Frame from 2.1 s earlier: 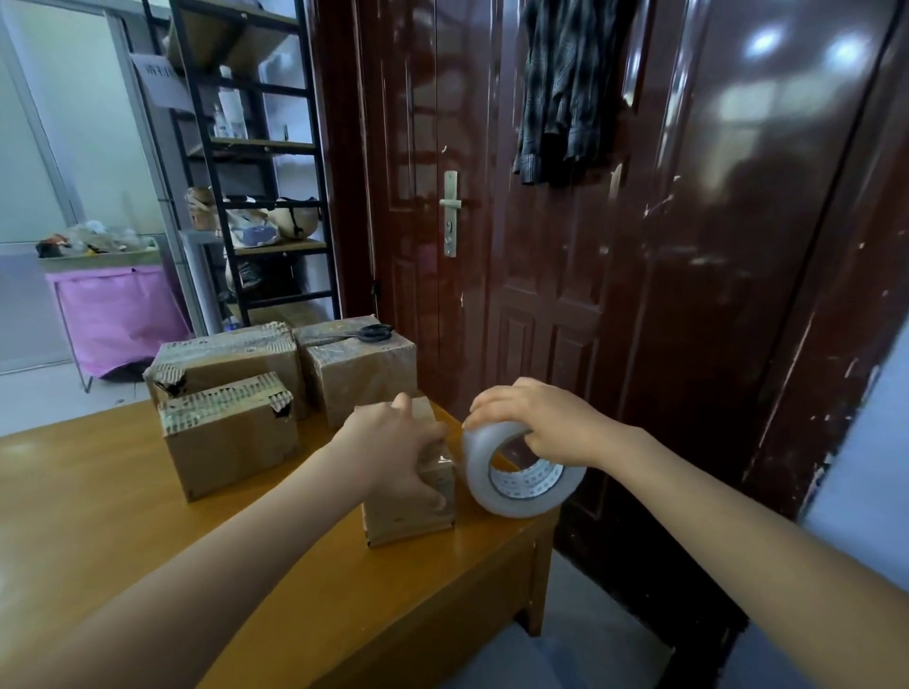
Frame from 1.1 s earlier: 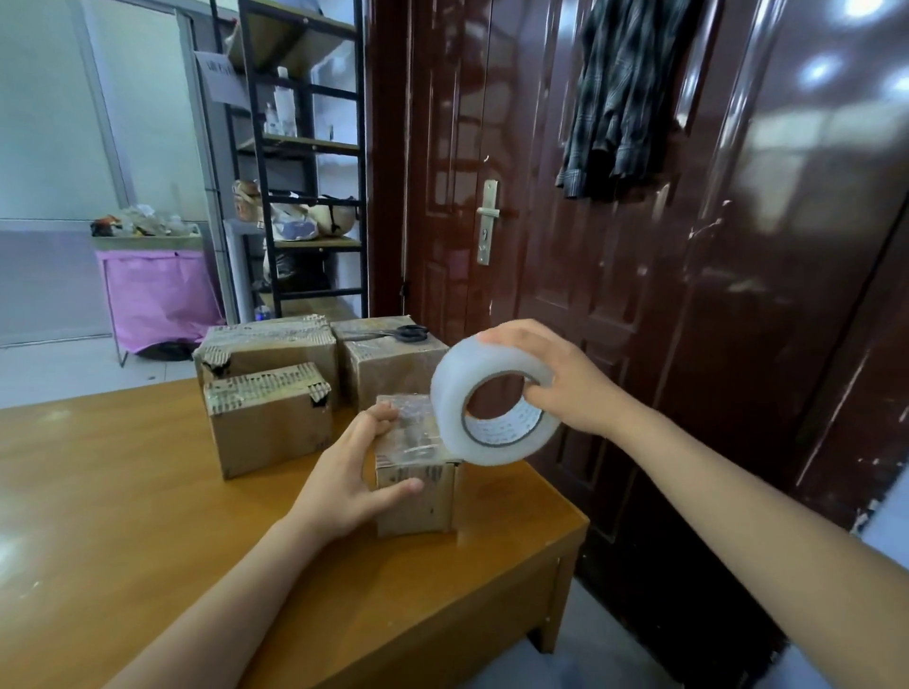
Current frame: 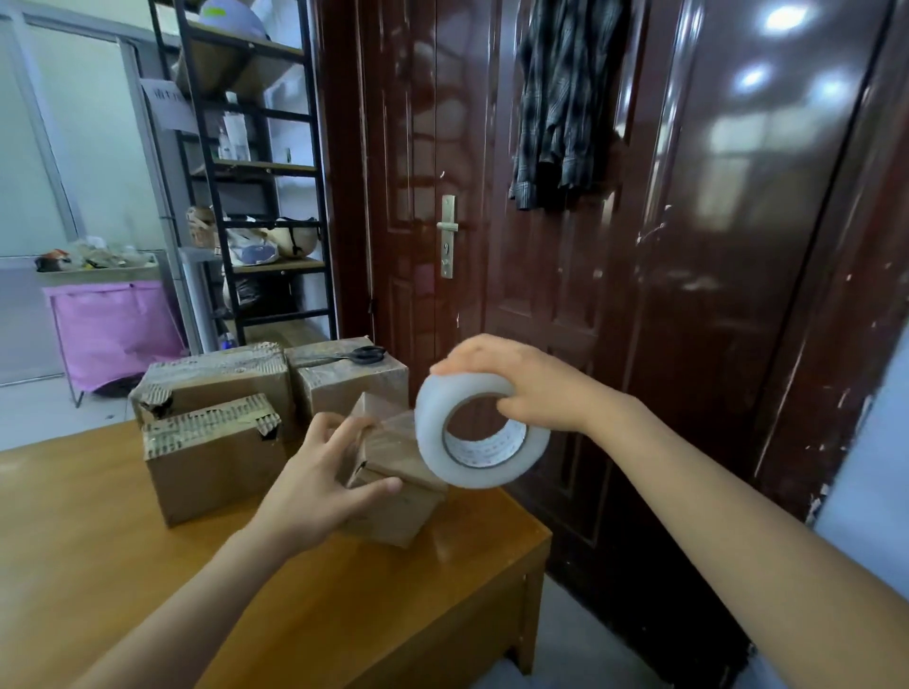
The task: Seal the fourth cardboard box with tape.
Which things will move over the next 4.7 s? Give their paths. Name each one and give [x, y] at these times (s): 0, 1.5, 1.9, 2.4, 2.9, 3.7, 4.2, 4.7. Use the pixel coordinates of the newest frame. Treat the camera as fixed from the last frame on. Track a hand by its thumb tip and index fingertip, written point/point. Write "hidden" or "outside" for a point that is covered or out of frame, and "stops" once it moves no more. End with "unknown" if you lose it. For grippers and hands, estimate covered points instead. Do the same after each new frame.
roll of clear packing tape: [481, 428] [507, 490] [469, 437] [411, 421] [492, 494] [430, 435] [411, 430] [477, 490]
small taped cardboard box: [393, 475] [375, 499] [390, 489] [361, 506] [363, 497] [368, 495] [342, 505] [339, 498]
left hand: [401, 484]/[380, 414] [421, 516]/[428, 438] [401, 509]/[379, 432] [369, 517]/[356, 436] [367, 522]/[368, 434] [370, 511]/[344, 435] [351, 524]/[329, 452] [345, 521]/[327, 445]
right hand: [505, 401]/[428, 368] [508, 449]/[442, 461] [475, 388]/[392, 388] [448, 407]/[376, 358] [495, 456]/[430, 468] [428, 393]/[348, 379] [443, 408]/[367, 373] [493, 455]/[419, 457]

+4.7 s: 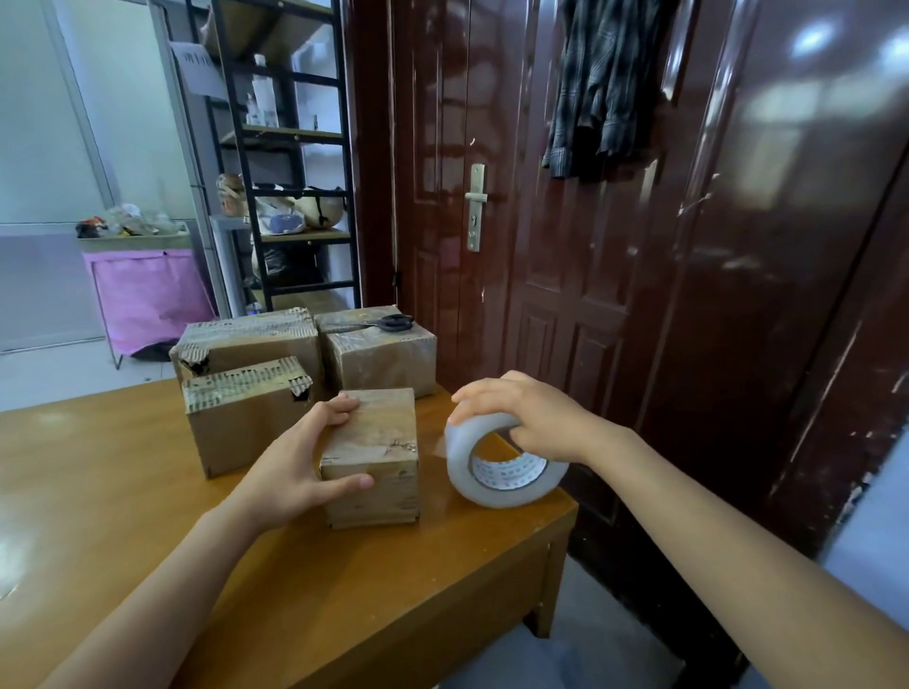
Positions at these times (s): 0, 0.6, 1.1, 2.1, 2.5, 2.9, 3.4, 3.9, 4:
roll of clear packing tape: [506, 457] [474, 467] [483, 459] stops
small taped cardboard box: [371, 457] [370, 430] [379, 416] [387, 401] [403, 394] stops
black-handled scissors: [384, 324] [384, 324] [384, 324] [425, 325] [496, 361] [477, 378] [479, 378] [491, 352] [486, 327]
left hand: [377, 478]/[358, 406] [384, 407]/[379, 400] [426, 412]/[385, 393] [428, 408]/[389, 384] [435, 400]/[400, 382] stops
right hand: [523, 423]/[449, 422] [478, 444]/[417, 411] [420, 308]/[405, 313] [434, 335]/[437, 327] [515, 366]/[517, 360] [496, 378]/[497, 371] [500, 378]/[500, 367] [512, 355]/[512, 351] [505, 336]/[504, 331]

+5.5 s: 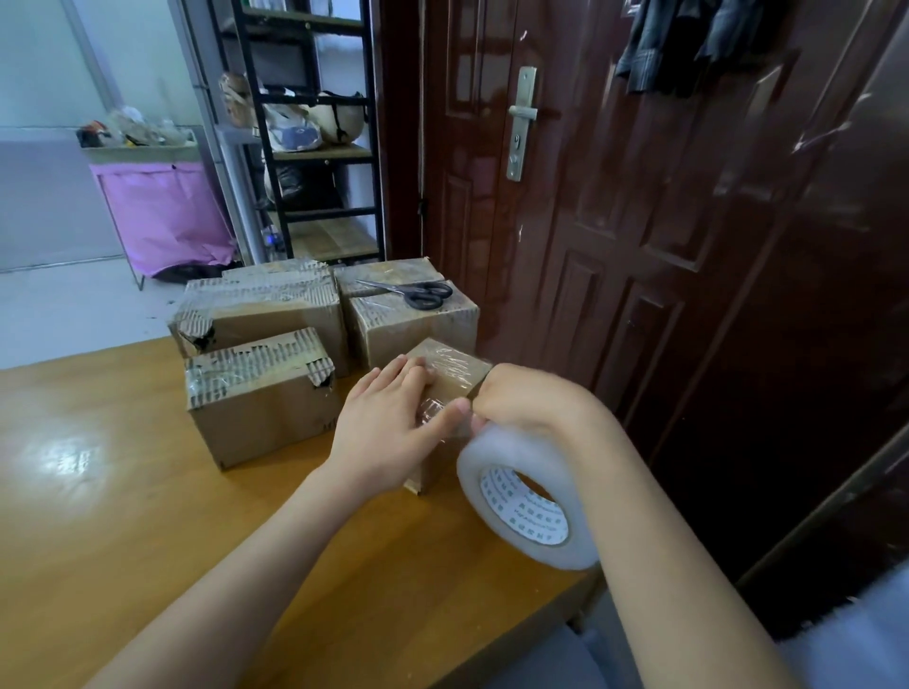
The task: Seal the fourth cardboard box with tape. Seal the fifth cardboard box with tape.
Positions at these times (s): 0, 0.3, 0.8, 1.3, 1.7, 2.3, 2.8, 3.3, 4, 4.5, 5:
roll of clear packing tape: [528, 496] [528, 498] [553, 509] [547, 509] [554, 510] [571, 515] [540, 502] [525, 515] stops
small taped cardboard box: [438, 408] [444, 409] [449, 414] [454, 417] [454, 433] [430, 409] [405, 417] [384, 435] [372, 461] [371, 455] [344, 466]
medium cardboard box with torn corrugated top: [263, 395] [263, 395] [263, 395] [263, 395] [263, 395] [263, 395] [263, 395] [263, 395] [263, 395] [263, 395] [191, 355]
left hand: [467, 401]/[435, 363] [465, 405]/[435, 366] [467, 425]/[435, 363] [463, 417]/[435, 366] [440, 423]/[381, 368] [426, 468]/[443, 390] [411, 449]/[410, 382] [409, 441]/[390, 371] [372, 411]/[371, 382] [287, 389]/[232, 343] [165, 389]/[123, 343]
right hand: [470, 412]/[474, 411] [479, 419]/[483, 429] [513, 418]/[502, 435] [513, 415]/[496, 429] [522, 417]/[510, 432] [543, 413]/[537, 430] [446, 525]/[446, 518] [475, 373]/[451, 371] [438, 393]/[428, 349] [421, 411]/[420, 371] [396, 420]/[401, 379]

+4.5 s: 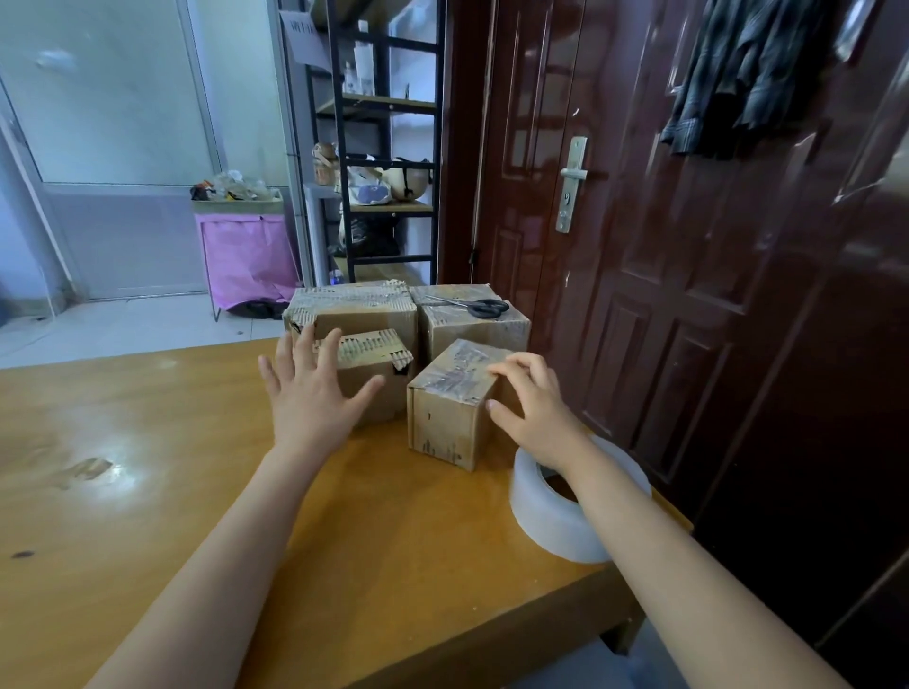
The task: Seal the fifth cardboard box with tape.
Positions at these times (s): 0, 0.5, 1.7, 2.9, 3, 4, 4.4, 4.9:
small taped cardboard box: [459, 402] [446, 404] [354, 325] stops
medium cardboard box with torn corrugated top: [358, 376] [309, 332] [378, 374] [374, 394] [371, 386] [345, 372] [330, 380] [327, 381]
large cardboard box with torn corner: [352, 314] [352, 314] [353, 311] [375, 205] [391, 215] [474, 330] [500, 375] [488, 373]
left hand: [375, 371]/[335, 331] [290, 355]/[265, 317] [398, 391]/[378, 349] [377, 409]/[365, 374] [375, 400]/[363, 369] [343, 384]/[332, 348] [327, 390]/[316, 351] [464, 365]/[467, 339]
right hand: [487, 397]/[486, 365] [466, 401]/[470, 370] [422, 275]/[414, 266] [442, 208]/[430, 180] [457, 216]/[447, 184] [558, 323]/[535, 290] [567, 368]/[544, 336] [506, 348]/[494, 333]

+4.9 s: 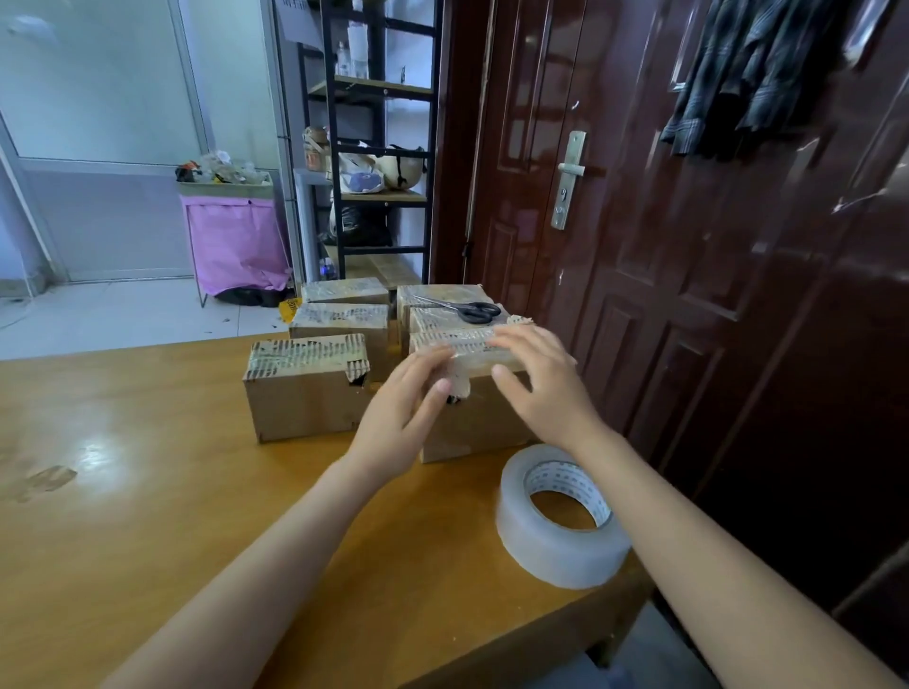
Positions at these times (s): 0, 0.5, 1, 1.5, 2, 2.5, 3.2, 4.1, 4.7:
roll of clear packing tape: [564, 513] [564, 513] [564, 513] [559, 521] [584, 498] [749, 475] [777, 429] [791, 407] [803, 448]
large cardboard box with torn corner: [476, 388] [489, 394] [488, 396] [491, 395] [476, 393] [496, 439] [531, 474] [527, 497] [527, 497]
left hand: [451, 380]/[456, 350] [442, 399]/[449, 363] [449, 401]/[445, 348] [457, 419]/[449, 356] [428, 397]/[440, 339] [472, 372]/[530, 332] [588, 401]/[593, 366] [726, 341]/[686, 369] [758, 251]/[748, 264]
right hand: [495, 362]/[484, 343] [447, 385]/[460, 369] [449, 385]/[459, 371] [515, 478]/[514, 464] [594, 517]/[579, 463] [778, 463]/[747, 449] [823, 410]/[791, 416] [829, 350]/[781, 363] [795, 448]/[773, 351]

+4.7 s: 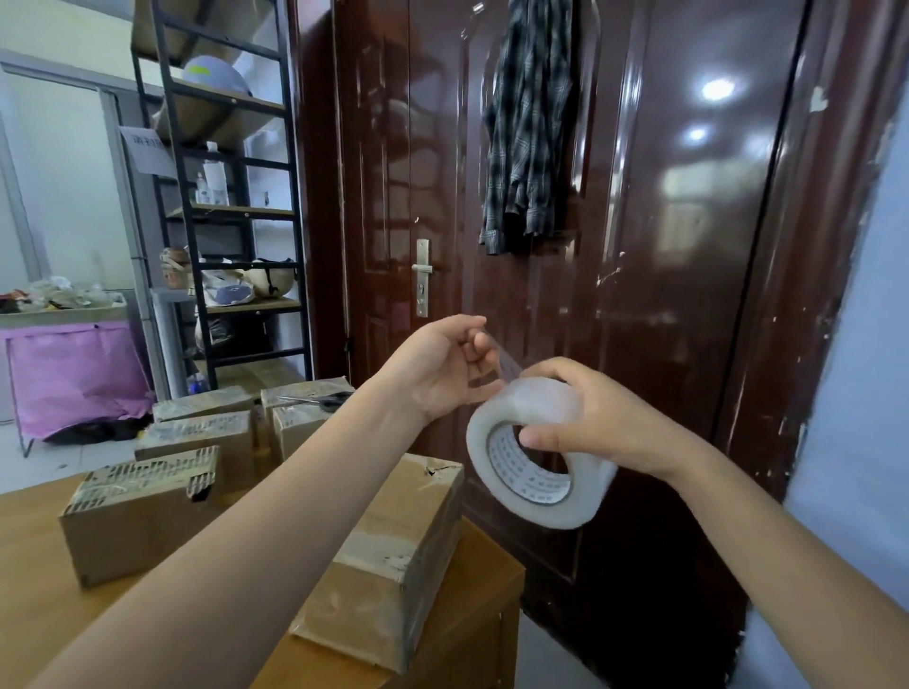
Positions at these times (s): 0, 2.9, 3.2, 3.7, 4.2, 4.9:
roll of clear packing tape: [541, 452] [516, 526] [511, 518] [424, 414] [365, 400] [544, 580]
large cardboard box with torn corner: [379, 557] [379, 557] [369, 559] [343, 518] [326, 528] [341, 519]
left hand: [487, 326]/[473, 336] [343, 420]/[343, 427] [444, 532]/[416, 446] [364, 465]/[375, 454] [390, 481]/[345, 429] [388, 482]/[347, 440]
right hand: [511, 450]/[512, 389] [505, 482]/[450, 471] [498, 475]/[439, 456] [419, 389]/[389, 347] [363, 432]/[378, 367] [538, 544]/[460, 514]

